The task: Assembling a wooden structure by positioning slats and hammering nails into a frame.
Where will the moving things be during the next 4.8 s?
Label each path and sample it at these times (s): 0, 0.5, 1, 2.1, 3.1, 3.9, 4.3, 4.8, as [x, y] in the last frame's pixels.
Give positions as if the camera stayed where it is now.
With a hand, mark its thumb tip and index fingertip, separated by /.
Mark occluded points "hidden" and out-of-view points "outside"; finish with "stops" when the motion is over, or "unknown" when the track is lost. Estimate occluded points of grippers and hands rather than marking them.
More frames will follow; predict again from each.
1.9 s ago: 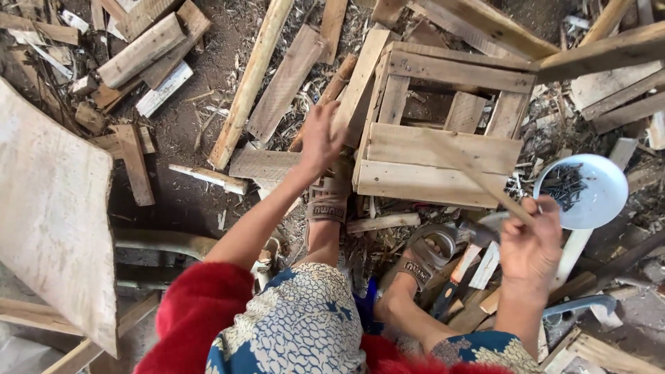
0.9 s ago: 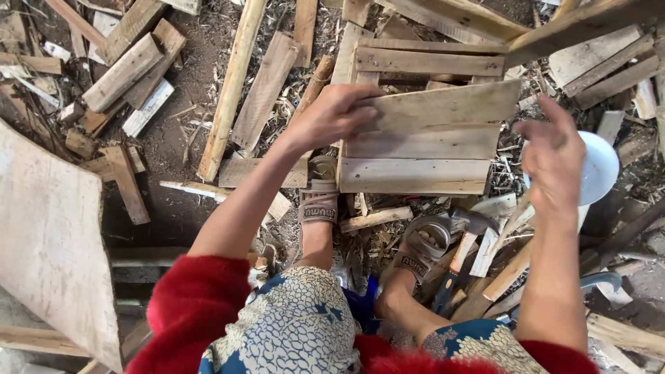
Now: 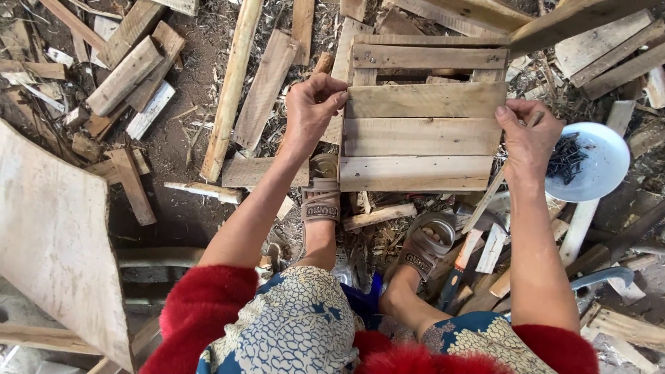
narrow wooden slat: [494, 187] [491, 189] [488, 195] [485, 131] [433, 88] [424, 74] stops
left hand: [348, 95]/[347, 90] [355, 113]/[345, 109] [355, 110]/[347, 97] [404, 162]/[405, 104] [353, 82]/[351, 64] [347, 69]/[340, 63] [349, 72]/[350, 65] [352, 72]/[351, 64]
right hand: [494, 111]/[509, 104] [493, 123]/[509, 126] [494, 120]/[506, 126] [614, 103]/[589, 86] [518, 90]/[532, 85] [502, 74]/[519, 64] [502, 75]/[506, 64] [504, 73]/[507, 68]

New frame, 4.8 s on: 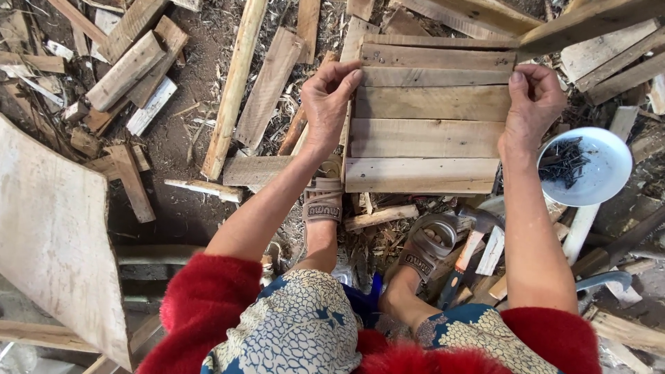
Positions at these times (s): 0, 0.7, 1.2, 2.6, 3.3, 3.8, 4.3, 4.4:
wide wooden slat: [431, 103] [431, 103] [431, 103] [431, 103] [435, 113] [520, 210] [599, 150] [521, 133]
narrow wooden slat: [434, 77] [432, 82] [427, 87] [433, 83] [437, 83] [521, 153] [597, 177] [522, 154]
left hand: [360, 74]/[359, 65] [359, 82]/[356, 72] [353, 77]/[344, 92] [370, 88]/[364, 93] [368, 80]/[358, 77] [497, 123]/[510, 124] [452, 197]/[477, 114] [421, 161]/[438, 114]
right hand: [513, 76]/[517, 71] [509, 79]/[515, 78] [508, 78]/[515, 88] [512, 78]/[516, 75] [513, 77]/[517, 74] [471, 174]/[485, 106] [643, 83]/[646, 68] [585, 87]/[579, 76]

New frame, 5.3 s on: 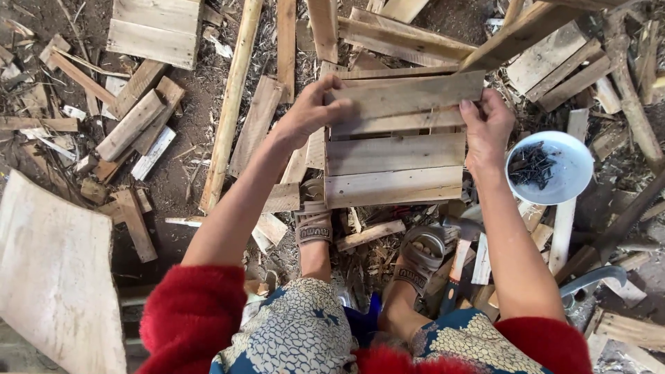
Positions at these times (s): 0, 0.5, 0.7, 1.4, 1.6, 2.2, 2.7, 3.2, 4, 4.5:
wide wooden slat: [407, 96] [393, 106] [398, 106] [394, 108] [409, 107] [443, 116] [394, 121] [389, 126] [392, 123] [387, 116]
narrow wooden slat: [400, 123] [393, 128] [393, 128] [393, 128] [393, 128] [351, 99] [323, 59] [322, 63] [337, 64] [426, 96]
left hand: [350, 108]/[347, 94] [333, 105]/[321, 87] [334, 103]/[329, 91] [335, 109]/[325, 93] [331, 100]/[339, 101] [336, 107]/[341, 107] [303, 112]/[303, 114] [299, 121]/[298, 123] [296, 127]/[297, 129] [356, 155]/[360, 153]
right hand: [461, 100]/[466, 93] [448, 112]/[456, 105] [462, 104]/[465, 103] [455, 109]/[463, 106] [477, 109]/[487, 105] [506, 125]/[511, 122] [459, 118]/[467, 113] [450, 121]/[460, 119] [459, 125]/[461, 122] [388, 156]/[377, 151]

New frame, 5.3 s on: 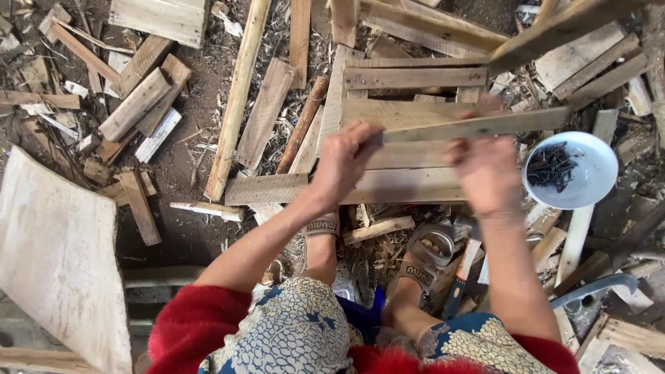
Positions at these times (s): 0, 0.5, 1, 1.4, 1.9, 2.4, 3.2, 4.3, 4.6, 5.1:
narrow wooden slat: [473, 127] [426, 87] [413, 90] [410, 93] [408, 91] [412, 87] [406, 97] stops
left hand: [382, 147]/[385, 136] [349, 86]/[350, 78] [340, 85]/[340, 86] [337, 89]/[330, 97] [338, 87]/[332, 91] [339, 80]/[333, 96] [340, 93]/[335, 101] [347, 93]/[341, 104] [341, 94]/[337, 105] [342, 96]/[338, 99]
right hand: [489, 138]/[479, 121] [494, 91]/[496, 89] [485, 91]/[490, 79] [484, 87]/[488, 86] [482, 88]/[489, 85] [485, 86]/[488, 82] [480, 83]/[483, 80] [475, 89]/[486, 82] stops

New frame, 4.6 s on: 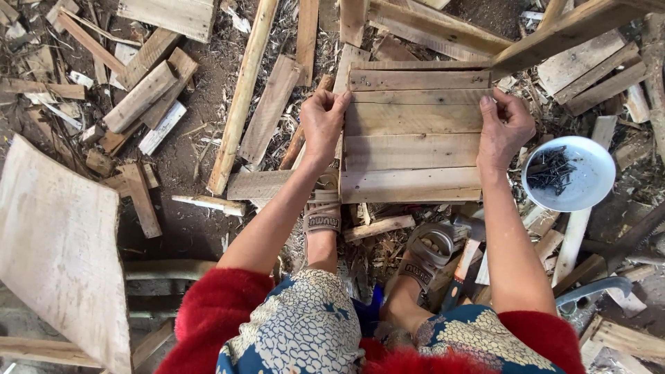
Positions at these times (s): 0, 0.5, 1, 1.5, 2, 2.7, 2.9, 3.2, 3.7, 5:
wide wooden slat: [414, 118] [414, 118] [416, 119] [418, 123] [445, 122] [445, 127] stops
narrow wooden slat: [418, 97] [417, 98] [419, 97] [420, 101] [454, 102] stops
slatted wooden frame: [414, 133] [414, 133] [414, 134] [415, 138] [436, 135] [439, 140] [441, 142] [436, 145] [436, 149] [437, 151]
left hand: [350, 94]/[345, 105] [352, 96]/[348, 98] [349, 93]/[347, 98] [344, 97]/[339, 104] [386, 72]/[382, 77] [451, 180]/[459, 136] [454, 186]/[461, 139] [449, 185]/[460, 141] [451, 191]/[463, 148] [456, 191]/[471, 147]
right hand: [482, 95]/[493, 87] [482, 95]/[491, 88] [482, 104]/[492, 90] [494, 122]/[502, 99] [515, 144]/[528, 125] [520, 147]/[533, 128] [519, 150]/[533, 129] [514, 156]/[528, 134] [517, 161]/[530, 138] [498, 185]/[528, 164]

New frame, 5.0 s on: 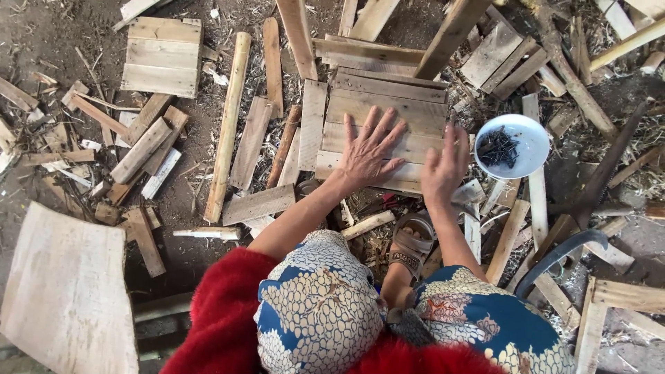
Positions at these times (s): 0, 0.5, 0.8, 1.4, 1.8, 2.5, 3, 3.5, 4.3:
left hand: [406, 160]/[407, 122] [405, 159]/[407, 121] [404, 161]/[406, 122] [358, 130]/[356, 102] [329, 128]/[328, 113] [333, 116]/[334, 118] [334, 115]/[334, 115] [331, 118]/[330, 110] [333, 118]/[331, 92]
right hand: [436, 147]/[451, 123] [430, 149]/[454, 130] [436, 147]/[448, 128] [438, 148]/[452, 130] [433, 152]/[446, 135] [429, 153]/[442, 125] stops

